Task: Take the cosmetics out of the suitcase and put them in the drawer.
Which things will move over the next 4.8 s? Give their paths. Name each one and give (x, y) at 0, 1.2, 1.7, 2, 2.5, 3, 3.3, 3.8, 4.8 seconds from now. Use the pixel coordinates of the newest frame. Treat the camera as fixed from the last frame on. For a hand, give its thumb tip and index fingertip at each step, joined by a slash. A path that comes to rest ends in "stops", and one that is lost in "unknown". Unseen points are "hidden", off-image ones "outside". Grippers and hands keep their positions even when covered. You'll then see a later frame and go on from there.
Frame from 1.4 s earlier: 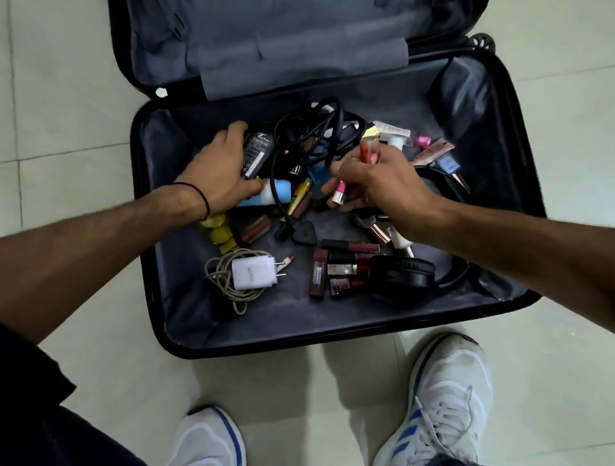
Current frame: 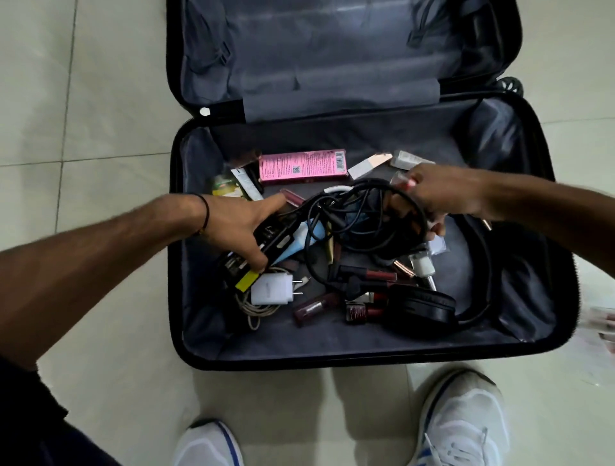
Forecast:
black laptop charger with coiled cable: (322, 229) (330, 280) (346, 247) (353, 241) (365, 240) (331, 192) (290, 189) (294, 192) (368, 189)
small pink and red lipsticks: (406, 184) (404, 289) (440, 215) (453, 221) (443, 230) (421, 177) (367, 176) (386, 173) (424, 255)
light blue cosmetic tube: (300, 240) (276, 220) (265, 207) (252, 227) (250, 235) stops
black headphones: (444, 283) (444, 283) (447, 252) (450, 246) (447, 259) (447, 259) (447, 259) (447, 259) (465, 227)
left hand: (267, 271)/(286, 226) (264, 234)/(268, 199) (274, 220)/(267, 181) (308, 244)/(290, 246) (357, 258)/(311, 259) (312, 190)/(285, 197) (281, 194)/(245, 196) (259, 170)/(259, 176) (338, 319)/(345, 289)
right hand: (395, 214)/(396, 226) (389, 300)/(400, 313) (430, 219)/(432, 234) (429, 224)/(437, 234) (413, 242)/(428, 251) (397, 191)/(403, 208) (353, 187)/(350, 192) (373, 174)/(357, 163) (421, 251)/(403, 242)

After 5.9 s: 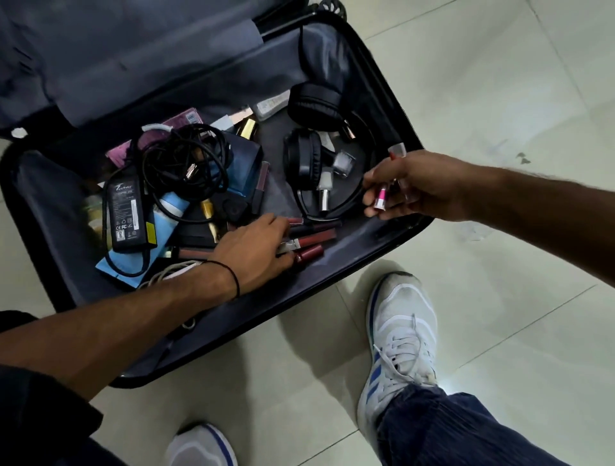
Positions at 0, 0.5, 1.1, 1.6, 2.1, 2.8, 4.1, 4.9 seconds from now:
small pink and red lipsticks: (388, 181) (489, 210) (522, 226) (513, 186) (517, 186) (507, 180) (507, 196) hidden
black headphones: (325, 144) (329, 130) stops
left hand: (297, 250)/(289, 231) (419, 196)/(426, 195) (454, 204)/(465, 182) (448, 217)/(462, 201) (447, 219)/(463, 203) (443, 222)/(448, 210) (445, 220)/(446, 213) (446, 218)/(449, 212)
right hand: (368, 179)/(363, 185) (477, 186)/(470, 210) (517, 227)/(515, 229) (498, 180)/(512, 191) (497, 180)/(512, 200) (500, 177)/(514, 191) (522, 198)/(521, 200) (524, 224)/(531, 213)

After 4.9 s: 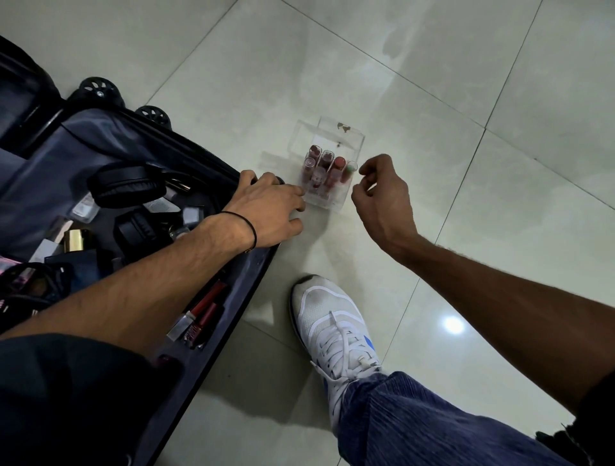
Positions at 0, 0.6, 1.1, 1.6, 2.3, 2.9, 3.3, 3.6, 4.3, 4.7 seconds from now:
clear plastic lipstick box: (329, 169) (329, 169) (331, 169) (330, 167) (326, 173) (323, 177) (326, 176) (329, 145) hidden hidden
left hand: (301, 216)/(306, 206) (302, 206)/(305, 200) (301, 206)/(303, 202) (303, 207)/(306, 202) (299, 189)/(296, 154) (300, 195)/(293, 168) (301, 196)/(295, 186) (312, 165)/(313, 163) unknown
right hand: (362, 185)/(362, 173) (367, 163)/(367, 168) (357, 166)/(355, 155) (354, 171)/(356, 131) (334, 181)/(359, 152) (330, 204)/(333, 159) (329, 213)/(348, 164) (334, 183)/(352, 139) unknown

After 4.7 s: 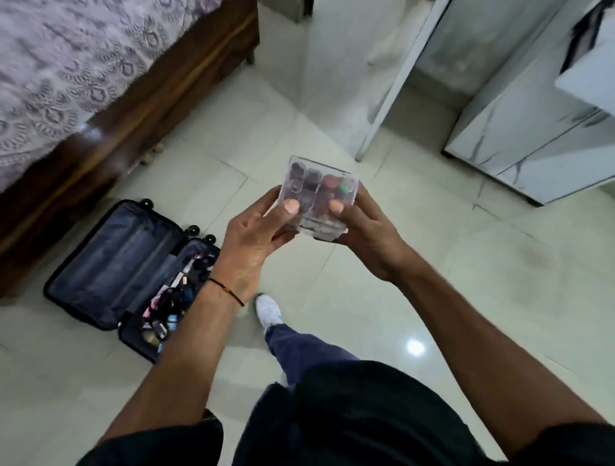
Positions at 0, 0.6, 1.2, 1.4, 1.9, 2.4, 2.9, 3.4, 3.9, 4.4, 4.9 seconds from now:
clear plastic lipstick box: (318, 197) (613, 234) outside outside outside outside outside (614, 24) (613, 26) (613, 26) hidden
left hand: (298, 207)/(297, 191) outside/(595, 212) outside outside outside outside/(610, 18) (603, 38)/(600, 17) (602, 37)/(599, 16) outside (590, 73)/(598, 65) (413, 221)/(413, 204)
right hand: (325, 210)/(322, 187) outside/(612, 205) outside outside outside outside outside outside outside outside/(614, 61) (421, 171)/(418, 179)

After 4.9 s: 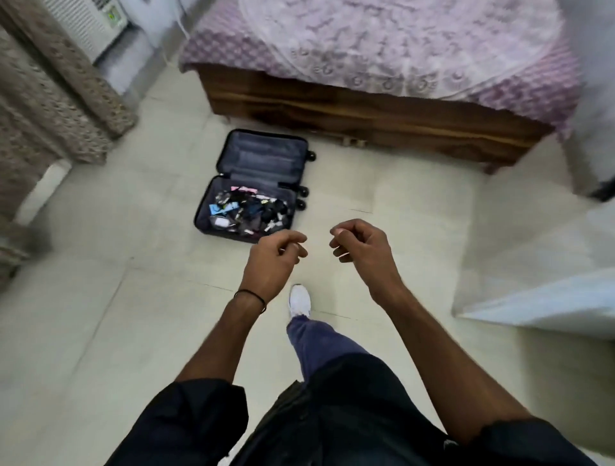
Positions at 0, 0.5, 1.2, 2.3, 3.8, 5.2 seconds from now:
bunch of red and pink lip glosses: hidden hidden hidden (235, 229) (233, 220) (247, 220)
bunch of maroon and mauve lip glosses: hidden hidden (184, 132) (246, 232) (246, 229) (252, 229)
left hand: (290, 249)/(306, 243) (180, 139)/(193, 136) (166, 126)/(175, 128) (238, 227)/(239, 225) (234, 221)/(233, 223) (245, 223)/(246, 220)
right hand: (339, 234)/(333, 238) (223, 114)/(220, 120) (210, 123)/(207, 127) (248, 227)/(246, 225) (242, 230)/(248, 225) (255, 231)/(256, 230)

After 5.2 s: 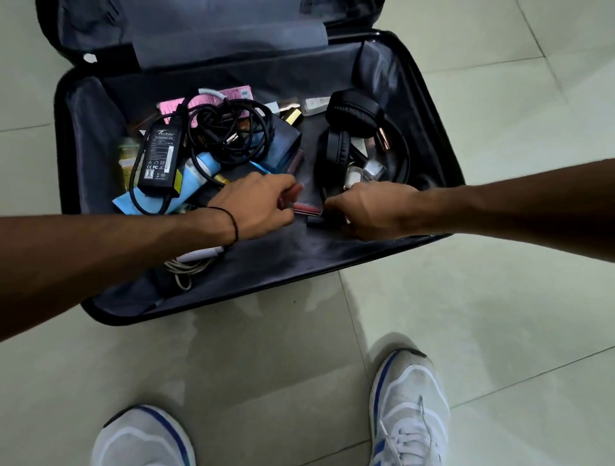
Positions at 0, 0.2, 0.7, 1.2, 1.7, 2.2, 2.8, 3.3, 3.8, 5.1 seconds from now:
bunch of red and pink lip glosses: (292, 199) (306, 199) (265, 202) (234, 204) (236, 185) (201, 113) hidden hidden hidden hidden
bunch of maroon and mauve lip glosses: (325, 220) (323, 215) (318, 224) (326, 214) (337, 187) (283, 130) hidden hidden hidden hidden
left hand: (293, 210)/(287, 200) (309, 197)/(298, 190) (276, 212)/(259, 216) (255, 205)/(253, 202) (270, 175)/(259, 178) (238, 97)/(229, 106) unknown
right hand: (339, 223)/(334, 219) (328, 221)/(317, 209) (312, 230)/(323, 223) (298, 208)/(296, 202) (287, 172)/(297, 171) (240, 96)/(246, 110) unknown

